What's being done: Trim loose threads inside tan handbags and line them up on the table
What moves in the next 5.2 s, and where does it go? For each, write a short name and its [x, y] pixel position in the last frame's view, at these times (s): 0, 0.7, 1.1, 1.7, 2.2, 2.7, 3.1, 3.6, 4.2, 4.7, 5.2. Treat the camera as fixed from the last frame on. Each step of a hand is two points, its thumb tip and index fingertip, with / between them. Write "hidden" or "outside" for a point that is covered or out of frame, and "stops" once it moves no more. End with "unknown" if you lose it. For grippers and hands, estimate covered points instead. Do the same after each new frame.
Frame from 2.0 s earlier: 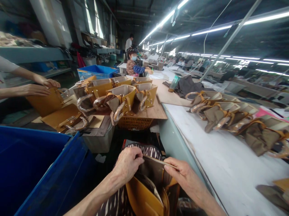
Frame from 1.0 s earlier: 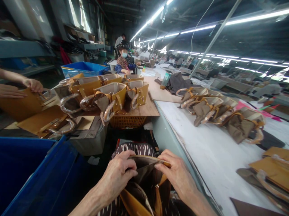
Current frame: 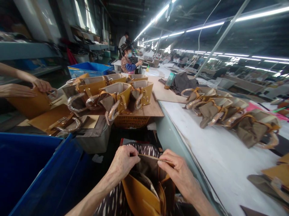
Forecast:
tan handbag with brown lining: [148, 185] [147, 186] [148, 187] [145, 187] [145, 177] [147, 186] [148, 186] [149, 184] [150, 182] [155, 180] [155, 181]
left hand: [138, 158]/[137, 163] [136, 158]/[137, 162] [136, 159]/[137, 162] [137, 162]/[136, 163] [122, 152]/[133, 149] [129, 162]/[140, 156] [132, 156]/[141, 159] [135, 154]/[134, 158] [135, 153]/[134, 156] [137, 152]/[137, 155] [139, 151]/[137, 153]
right hand: [160, 161]/[159, 170] [160, 162]/[161, 171] [160, 161]/[161, 168] [149, 156]/[147, 160] [156, 156]/[158, 162] [161, 162]/[163, 168] [162, 160]/[163, 166] [160, 158]/[162, 163] [154, 155]/[150, 155] [153, 154]/[150, 158] [155, 151]/[151, 155]

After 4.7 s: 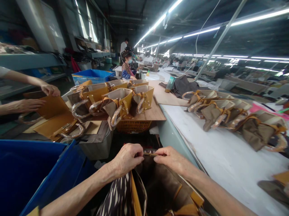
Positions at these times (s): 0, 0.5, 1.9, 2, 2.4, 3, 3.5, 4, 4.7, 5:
tan handbag with brown lining: [159, 187] [159, 188] [160, 188] [161, 188] [129, 182] [130, 183] [132, 186] [133, 186] [131, 186] [132, 182]
left hand: [140, 158]/[140, 161] [142, 156]/[140, 159] [145, 162]/[146, 151] [143, 167]/[145, 150] [129, 153]/[136, 150] [139, 155]/[142, 155] [140, 155]/[144, 159] [125, 172]/[132, 153] [121, 162]/[126, 159] [120, 162]/[126, 160]
right hand: [157, 160]/[153, 164] [158, 156]/[155, 161] [150, 156]/[147, 157] [150, 158]/[146, 158] [148, 152]/[148, 156] [155, 157]/[158, 165] [148, 158]/[150, 161] [146, 153]/[144, 161] [143, 152]/[140, 157] [144, 150]/[142, 155]

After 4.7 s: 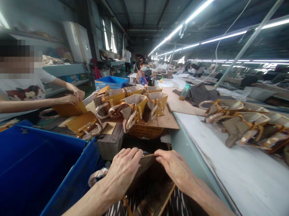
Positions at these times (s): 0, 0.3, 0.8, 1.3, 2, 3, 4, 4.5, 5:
tan handbag with brown lining: [145, 187] [147, 184] [150, 184] [149, 184] [148, 184] [145, 183] [144, 185] [142, 188] [141, 192]
left hand: [137, 162]/[141, 160] [136, 163]/[141, 162] [145, 159]/[150, 160] [145, 157]/[149, 162] [143, 158]/[145, 162] [132, 168]/[134, 161] [133, 160]/[136, 165] [129, 175]/[134, 165] [123, 169]/[121, 180]
right hand: [158, 157]/[155, 162] [159, 156]/[156, 160] [159, 155]/[155, 158] [158, 155]/[156, 159] [157, 156]/[157, 163] [151, 155]/[151, 161] [149, 157]/[149, 162] [136, 160]/[139, 167] [135, 162]/[138, 169]

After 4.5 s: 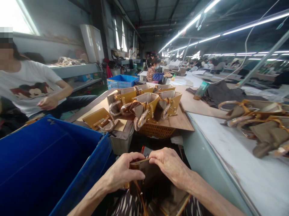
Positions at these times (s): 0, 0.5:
left hand: [144, 175]/[148, 165] [137, 167]/[135, 178]

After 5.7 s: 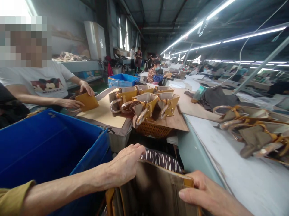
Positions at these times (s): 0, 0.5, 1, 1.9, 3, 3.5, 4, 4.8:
tan handbag with brown lining: [151, 193] [147, 192] [149, 192] [152, 188] [158, 193] [156, 192] [155, 192] [157, 194]
left hand: [131, 166]/[145, 160] [134, 170]/[146, 169] [137, 174]/[148, 174] [141, 171]/[145, 168] [150, 174]/[149, 176] [148, 166]/[145, 169] [146, 167]/[145, 170] [148, 165]/[147, 169]

